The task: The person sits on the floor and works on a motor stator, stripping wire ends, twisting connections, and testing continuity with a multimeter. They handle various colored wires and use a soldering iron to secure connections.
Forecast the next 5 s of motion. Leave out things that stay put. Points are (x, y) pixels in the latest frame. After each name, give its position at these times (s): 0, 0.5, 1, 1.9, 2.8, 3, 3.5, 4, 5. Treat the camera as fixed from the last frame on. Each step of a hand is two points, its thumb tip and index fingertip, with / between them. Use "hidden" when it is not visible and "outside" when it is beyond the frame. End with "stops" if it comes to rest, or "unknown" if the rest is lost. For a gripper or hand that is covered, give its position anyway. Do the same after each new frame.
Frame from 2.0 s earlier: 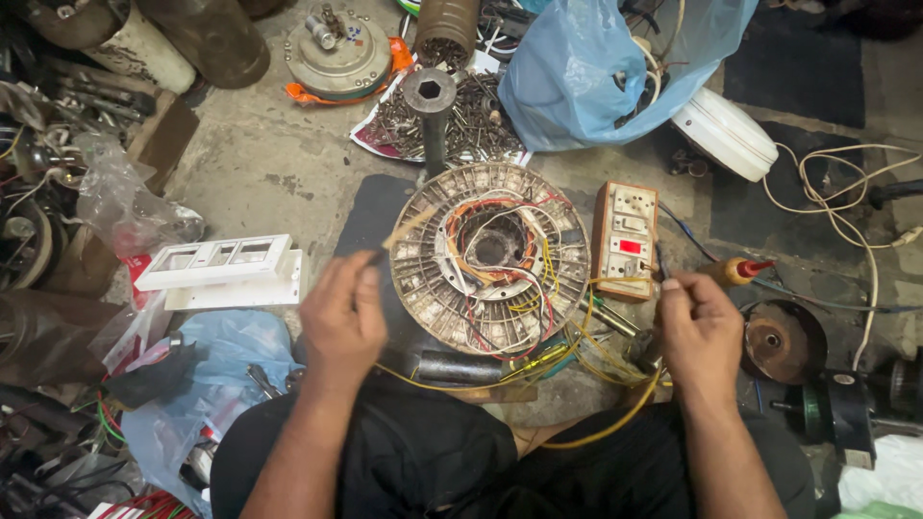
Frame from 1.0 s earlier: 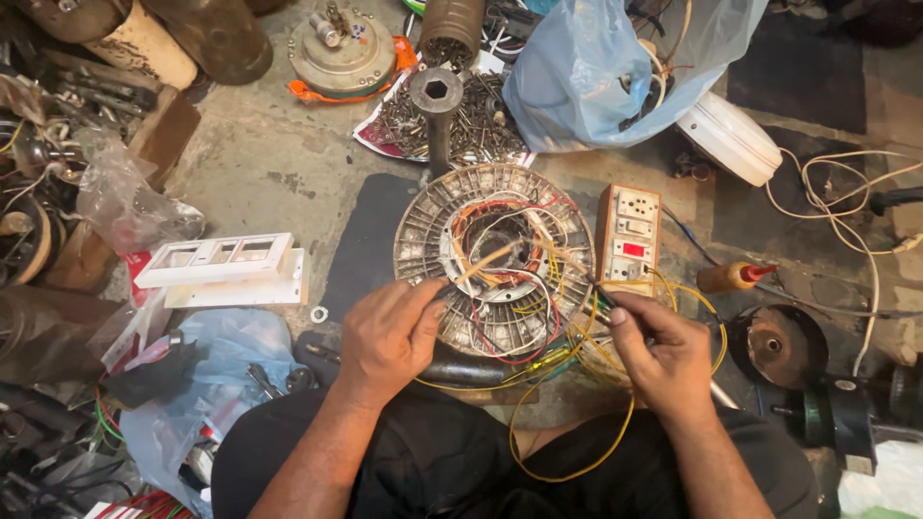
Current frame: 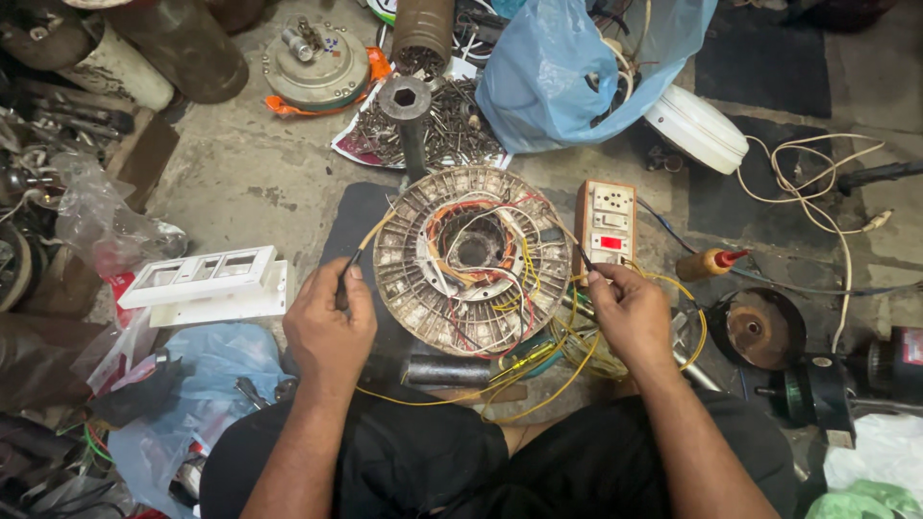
test probe with thin tan tip and yellow lead: (580, 248) (603, 214) (563, 219) (562, 211) (595, 211) (623, 206) (624, 266) (549, 340) (550, 336)
right hand: (594, 277)/(596, 273) (622, 245)/(626, 238) (584, 234)/(584, 225) (585, 239)/(587, 222) (610, 230)/(609, 217) (651, 227)/(652, 227) (665, 280)/(663, 279) (567, 366)/(571, 350) (570, 365)/(575, 349)

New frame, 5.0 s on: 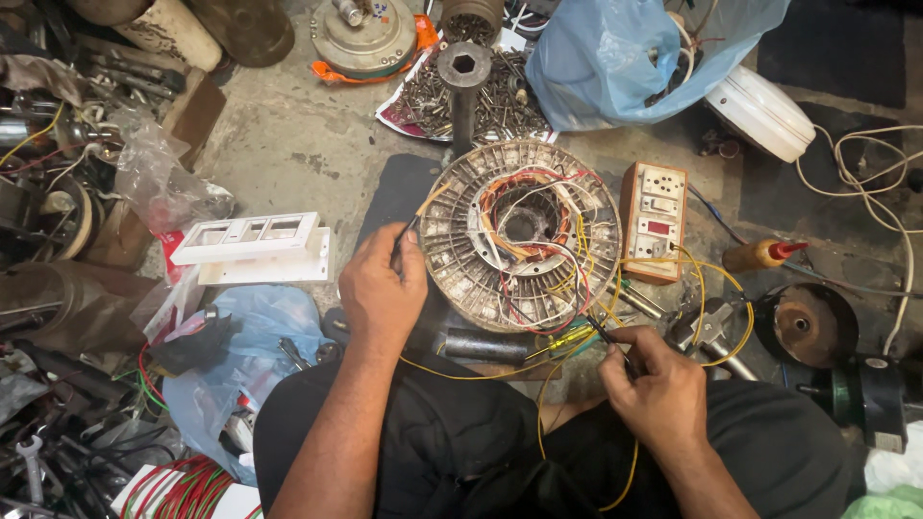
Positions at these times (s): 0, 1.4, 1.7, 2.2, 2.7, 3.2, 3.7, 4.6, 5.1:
test probe with long tan tip and yellow lead: (415, 216) (414, 213) (414, 212) (413, 213) (444, 298) (411, 296) (403, 288) (304, 242) (315, 242)
test probe with thin tan tip and yellow lead: (591, 320) (642, 257) (643, 257) (644, 255) (493, 330) (433, 305) (422, 296) (319, 245) (329, 245)
left hand: (410, 235)/(404, 226) (406, 233)/(401, 223) (405, 233)/(402, 226) (404, 233)/(399, 222) (466, 335)/(467, 333) (426, 322)/(441, 325) (414, 311)/(428, 309) (313, 257)/(324, 250) (325, 255)/(336, 252)
right hand: (611, 351)/(617, 335) (657, 286)/(661, 282) (659, 287)/(663, 283) (662, 288)/(664, 282) (508, 385)/(516, 379) (569, 274)/(575, 278) (595, 260)/(583, 272) (592, 261)/(594, 262) (607, 258)/(606, 255)

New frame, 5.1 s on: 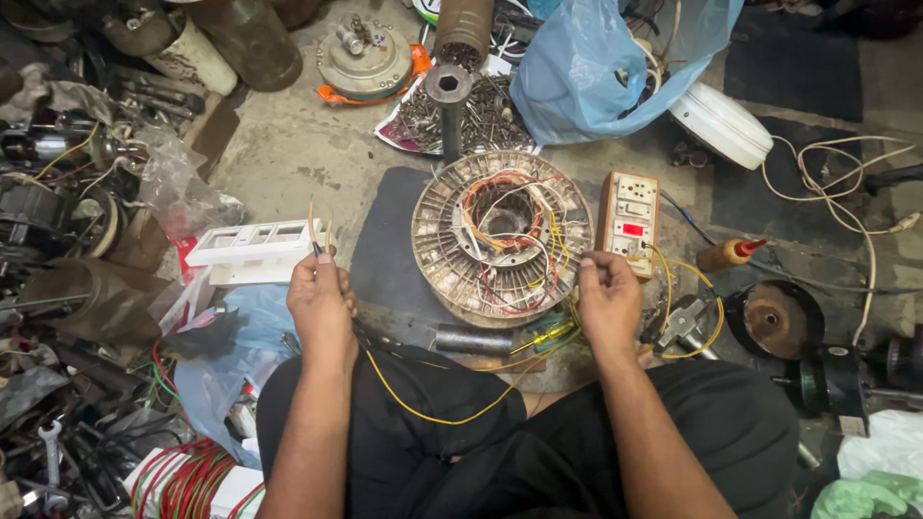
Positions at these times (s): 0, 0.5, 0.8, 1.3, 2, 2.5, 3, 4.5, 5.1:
test probe with long tan tip and yellow lead: (314, 244) (316, 242) (316, 241) (318, 240) (318, 238) (328, 238) (330, 237) stops
test probe with thin tan tip and yellow lead: (327, 247) (329, 246) (330, 245) (331, 244) (331, 243) (341, 244) (343, 244) stops
bunch of red, white and black lead wires: (519, 275) (519, 275) (519, 275) (519, 275) (519, 275) (518, 244) (514, 234) (526, 233) (538, 269)
left hand: (324, 255)/(334, 254) (327, 255)/(336, 255) (328, 254)/(336, 257) (329, 254)/(336, 257) (330, 254)/(337, 255) (340, 256)/(348, 254) (344, 255)/(350, 253) stops
right hand: (587, 261)/(586, 258) (586, 262)/(584, 261) (583, 263)/(581, 261) (581, 263)/(579, 263) (593, 232)/(594, 220) (543, 172)/(543, 168) (537, 158)/(534, 155) (542, 162)/(530, 155) (631, 167)/(618, 138)

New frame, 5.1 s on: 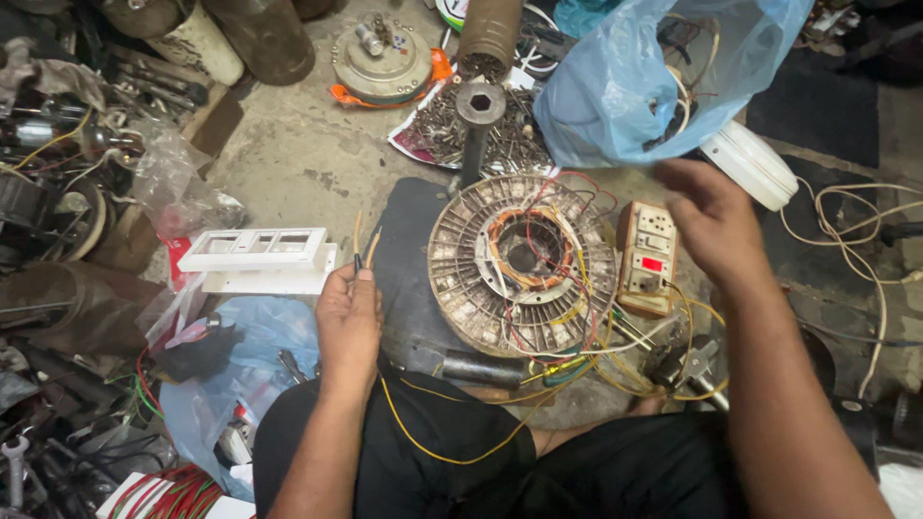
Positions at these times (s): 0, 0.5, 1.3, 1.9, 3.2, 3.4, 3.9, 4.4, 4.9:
bunch of red, white and black lead wires: (562, 298) (568, 315) (598, 327) (558, 332) (558, 332) (558, 332) (558, 332) (500, 318) (500, 323)
left hand: (367, 272)/(374, 270) (365, 273)/(371, 272) (361, 277)/(367, 276) (367, 275)/(373, 273) (422, 292)/(406, 256) (473, 279)/(468, 267) (473, 244)/(485, 235) (481, 285)/(465, 276) (476, 277)/(468, 276)
right hand: (671, 202)/(659, 170) (657, 290)/(644, 297) (733, 321)/(748, 300) (620, 321)/(663, 278) (683, 238)/(699, 221) (627, 240)/(634, 217) (516, 265)/(516, 244) (497, 273)/(508, 265) (512, 270)/(519, 264)

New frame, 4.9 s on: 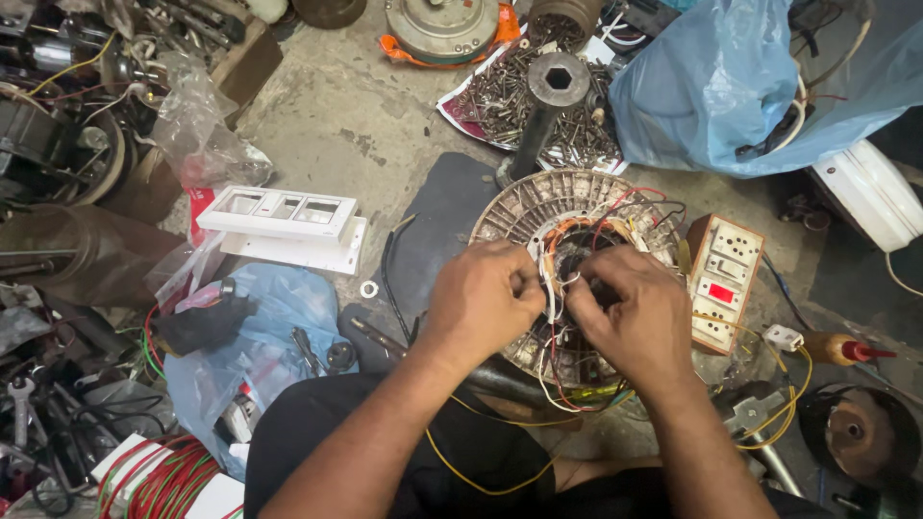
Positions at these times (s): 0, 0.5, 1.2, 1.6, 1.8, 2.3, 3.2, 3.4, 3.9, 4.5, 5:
bunch of red, white and black lead wires: (555, 340) (556, 342) (559, 350) (558, 346) (553, 344) (545, 344) (543, 347) (548, 366) (576, 387) (624, 410) (595, 395)
left hand: (534, 283)/(526, 281) (535, 286)/(531, 271) (550, 305)/(540, 304) (546, 305)/(533, 305) (558, 319)/(548, 315) (538, 326)/(536, 317) (536, 264)/(535, 284) (529, 250)/(532, 263) (525, 259)/(524, 271) (523, 350)/(518, 359) (555, 367)/(559, 370)
right hand: (578, 282)/(586, 276) (580, 281)/(583, 271) (675, 289)/(666, 268) (563, 348)/(574, 322) (561, 341)/(571, 322) (559, 341)/(561, 327) (552, 325)/(548, 329) (565, 355)/(561, 351) (596, 379)/(586, 364) (643, 376)/(612, 364) (613, 382)/(585, 390)

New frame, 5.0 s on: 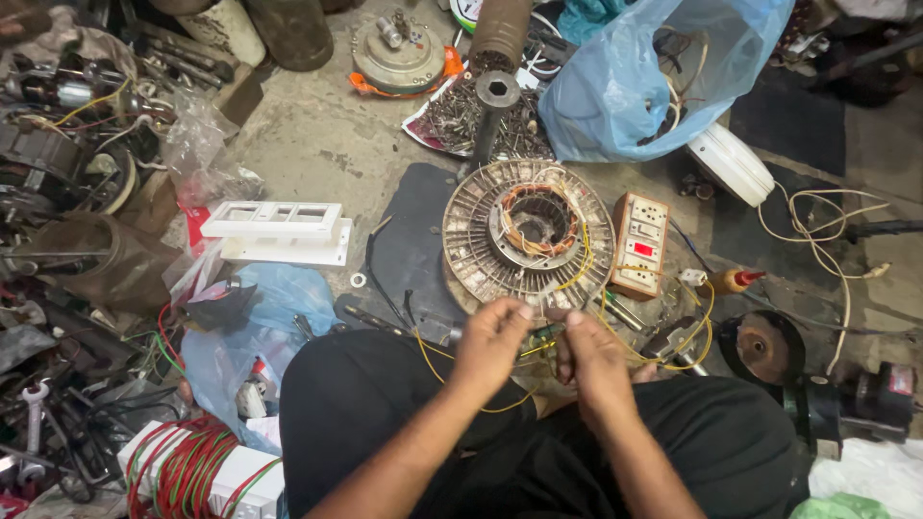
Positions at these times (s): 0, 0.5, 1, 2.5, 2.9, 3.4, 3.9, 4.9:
bunch of red, white and black lead wires: (562, 332) (525, 346) (567, 382) hidden hidden hidden hidden hidden
left hand: (529, 311)/(532, 316) (525, 331)/(513, 336) (237, 234)/(267, 233) (482, 210)/(482, 198) (513, 211)/(511, 204) (513, 241)/(497, 223) (502, 222)/(499, 229) (508, 204)/(503, 215)
right hand: (575, 319)/(555, 331) (523, 355)/(526, 347) (526, 390)/(522, 385) (621, 285)/(629, 270) (616, 290)/(627, 275) (618, 289)/(629, 272) (617, 290)/(626, 272) (503, 211)/(505, 197)

